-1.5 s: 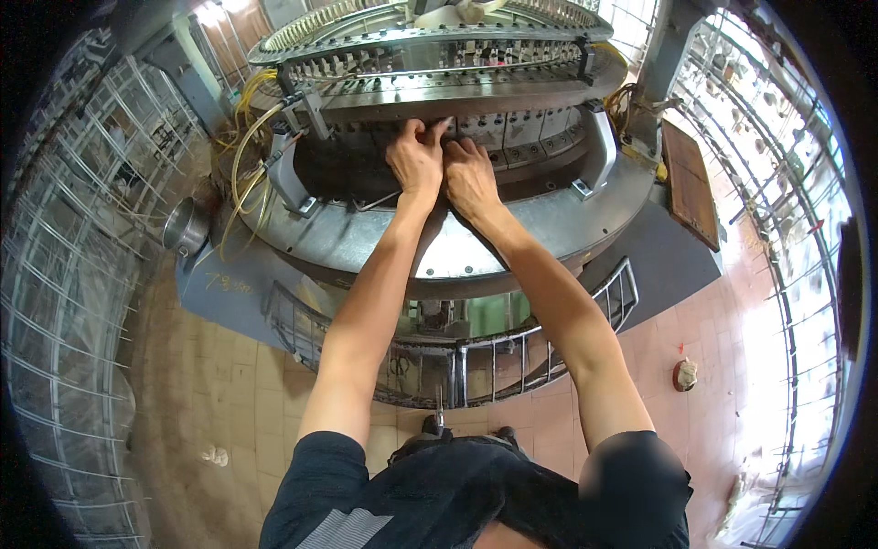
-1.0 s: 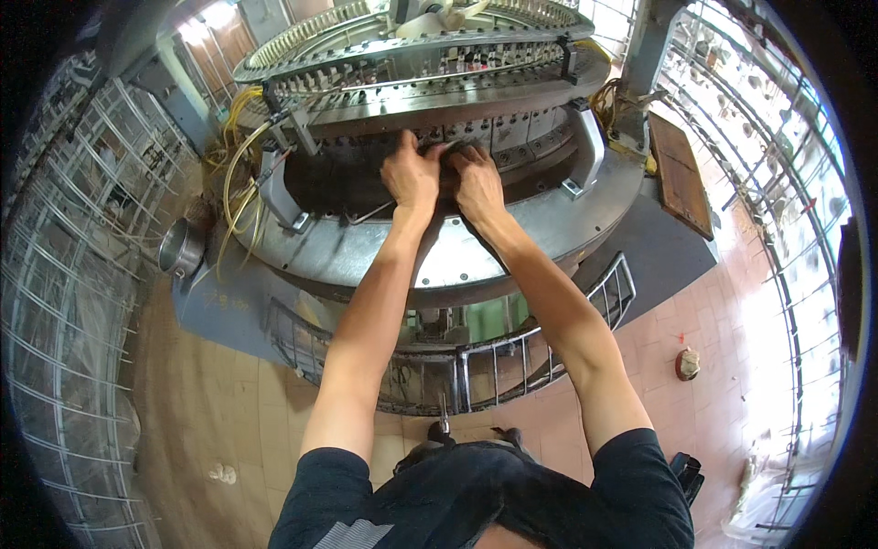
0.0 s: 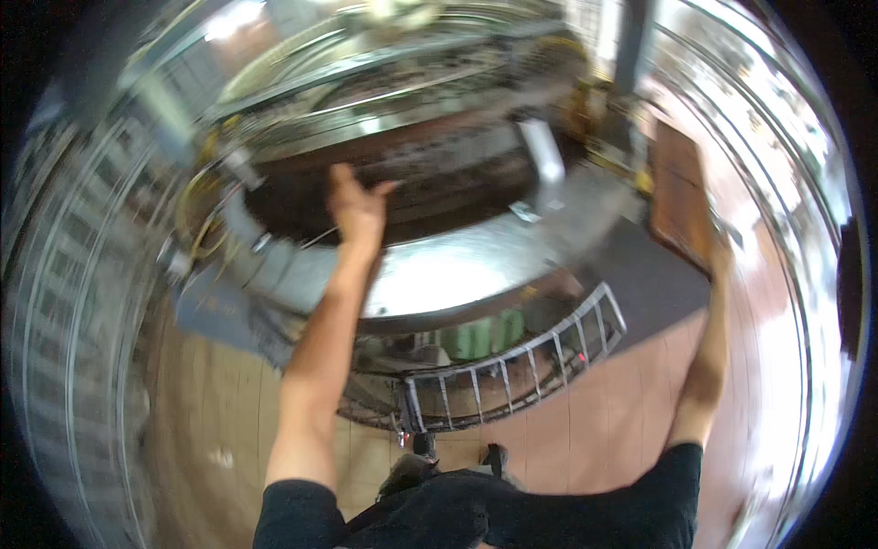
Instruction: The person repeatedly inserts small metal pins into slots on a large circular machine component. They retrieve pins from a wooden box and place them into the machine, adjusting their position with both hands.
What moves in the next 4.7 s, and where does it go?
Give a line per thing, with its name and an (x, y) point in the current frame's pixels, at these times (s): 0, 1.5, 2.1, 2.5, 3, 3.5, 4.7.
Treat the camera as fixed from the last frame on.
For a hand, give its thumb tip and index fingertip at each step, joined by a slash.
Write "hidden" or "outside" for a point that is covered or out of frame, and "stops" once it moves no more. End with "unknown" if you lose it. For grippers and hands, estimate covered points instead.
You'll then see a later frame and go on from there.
steel cam block: (359, 192) (359, 192) (359, 192) (359, 192) (359, 192) (357, 181) (271, 255)
left hand: (388, 183)/(353, 176) (396, 182)/(357, 169) (394, 186)/(352, 158) (396, 185)/(357, 167) (397, 182)/(358, 177) (397, 175)/(360, 167) (287, 248)/(266, 214)
right hand: (720, 234)/(724, 224) (720, 228)/(716, 232) (720, 229)/(719, 232) (720, 228)/(718, 231) (720, 229)/(719, 233) (531, 252)/(522, 225) (332, 282)/(333, 268)

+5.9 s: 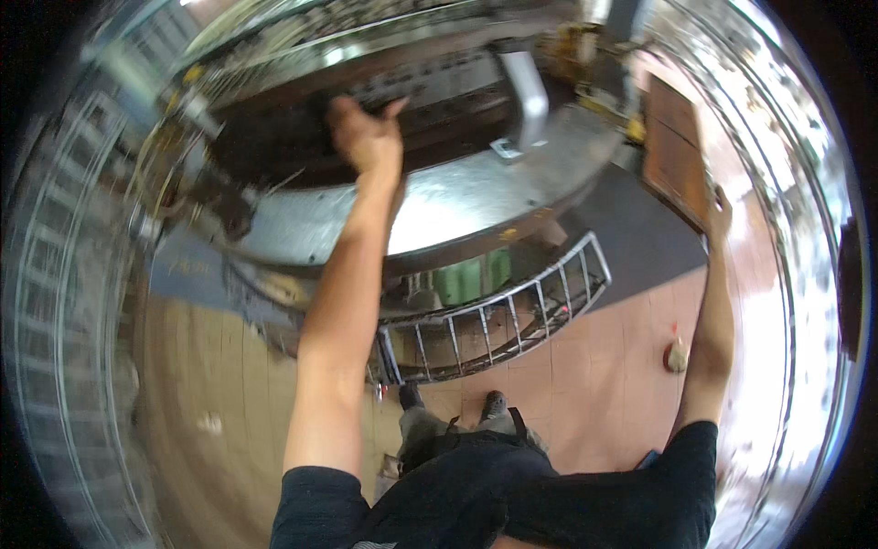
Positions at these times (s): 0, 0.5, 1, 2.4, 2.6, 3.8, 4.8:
steel cam block: (222, 203) (222, 203) (222, 203) (222, 203) (222, 203) (205, 199) (190, 210)
steel cam block: (291, 129) (291, 129) (291, 129) (291, 129) (291, 129) (291, 129) (301, 152)
left hand: (404, 102)/(351, 102) (419, 100)/(360, 98) (415, 101)/(361, 97) (421, 100)/(369, 96) (421, 101)/(365, 97) (219, 207)/(183, 192) (228, 345)/(242, 308)
right hand: (714, 191)/(718, 186) (720, 185)/(724, 184) (720, 182)/(723, 182) (729, 185)/(729, 184) (747, 196)/(749, 188) (263, 185)/(262, 174) (300, 206)/(319, 195)

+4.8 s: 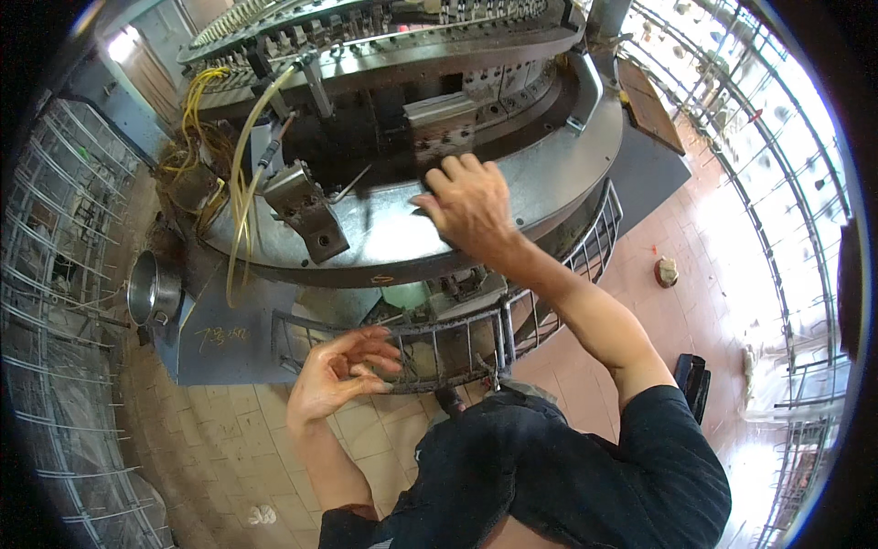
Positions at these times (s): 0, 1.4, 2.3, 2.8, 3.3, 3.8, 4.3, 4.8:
steel cam block: (442, 133) (558, 128) (568, 117) stops
left hand: (385, 385)/(385, 332) (491, 499)/(583, 393) (678, 196)/(663, 174) (631, 122)/(635, 111) (634, 130)/(632, 124) (633, 131)/(632, 124) (630, 129)/(630, 120) (628, 124)/(627, 115)
right hand: (419, 199)/(439, 184) (547, 152)/(562, 151) (677, 151)/(674, 142) (646, 132)/(641, 128) (645, 137)/(641, 134) (636, 136)/(639, 130) (651, 133)/(643, 119) (651, 129)/(641, 110)

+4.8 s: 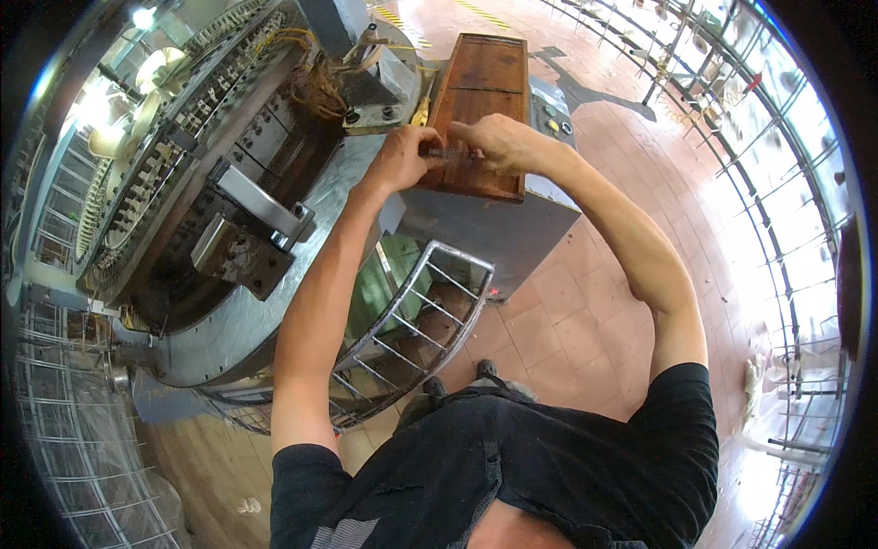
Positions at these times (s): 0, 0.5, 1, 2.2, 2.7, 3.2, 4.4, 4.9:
bunch of thin metal pins: (447, 152) (426, 98) (449, 124) (355, 345) (315, 461) (269, 467) (211, 440) (231, 437)
chrome socket wrench: hidden hidden hidden (313, 453) (326, 431) (335, 416) (268, 470) (273, 447)
left hand: (438, 161)/(438, 147) (449, 102)/(433, 83) (451, 104)/(439, 95) (377, 362)/(359, 348) (317, 463)/(309, 444) (275, 474)/(267, 461) (213, 444)/(198, 431) (236, 445)/(216, 423)
right hand: (479, 159)/(454, 134) (463, 131)/(460, 111) (481, 133)/(479, 123) (384, 378)/(383, 371) (299, 446)/(292, 425) (331, 436)/(347, 419) (281, 476)/(295, 473) (291, 462)/(304, 459)

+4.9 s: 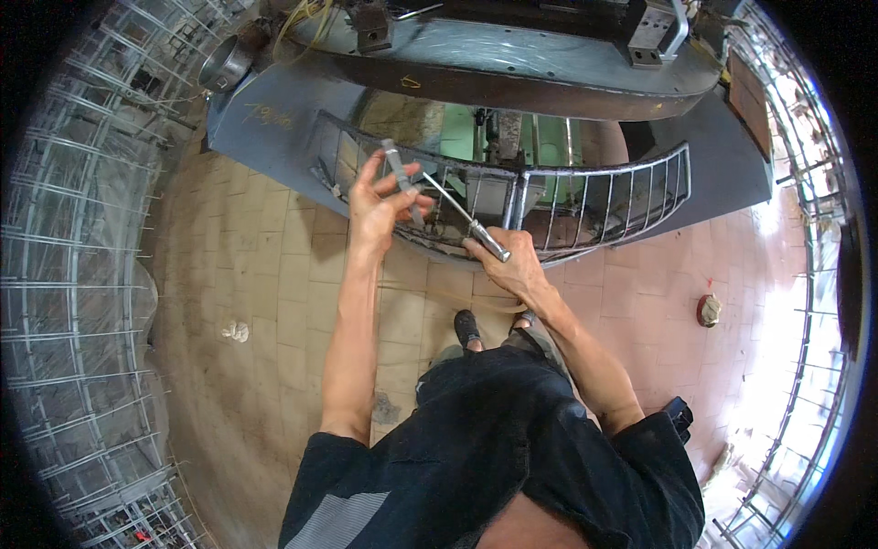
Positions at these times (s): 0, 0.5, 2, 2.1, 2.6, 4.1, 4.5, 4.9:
bunch of thin metal pins: (402, 181) (487, 215) (477, 157) (494, 161) (535, 194) (453, 20) (461, 34) (462, 35)
chrome socket wrench: (468, 218) (554, 238) hidden hidden hidden (560, 243) stops
left hand: (415, 190)/(389, 154) (499, 222)/(484, 200) (479, 166)/(486, 153) (488, 172)/(497, 159) (533, 203)/(539, 190) (451, 13)/(443, 9) (456, 25)/(450, 21) (455, 25)/(450, 20)
right hand: (474, 250)/(488, 256) (548, 263)/(559, 241) (489, 124)/(488, 136) (502, 134)/(506, 138) (543, 171)/(543, 169) (537, 14)/(548, 8) (560, 28)/(560, 11) (556, 23)/(568, 29)

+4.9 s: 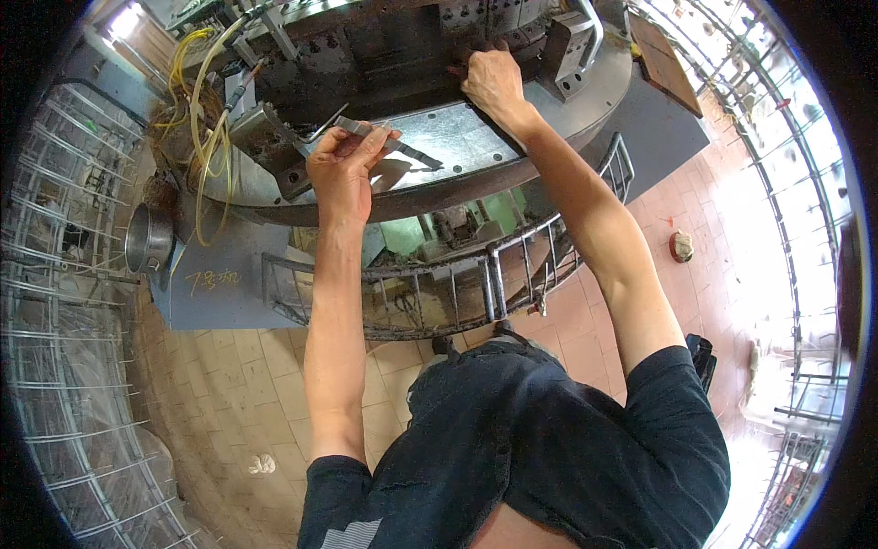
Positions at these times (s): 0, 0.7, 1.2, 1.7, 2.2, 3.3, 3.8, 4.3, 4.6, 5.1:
steel cam block: (466, 34) (444, 84) (460, 80) (532, 62) stops
bunch of thin metal pins: (388, 143) (375, 184) (363, 196) (410, 164) (394, 111) (399, 38) (394, 32) stops
left hand: (377, 133)/(369, 129) (366, 178)/(355, 171) (355, 188)/(343, 185) (400, 152)/(390, 149) (395, 98)/(384, 95) (381, 70)/(383, 74) (379, 79)/(381, 78) stops
right hand: (465, 75)/(479, 76) (429, 144)/(436, 129) (454, 150)/(464, 131) (525, 116)/(533, 99) (403, 120)/(404, 113) (403, 54)/(402, 50) stops

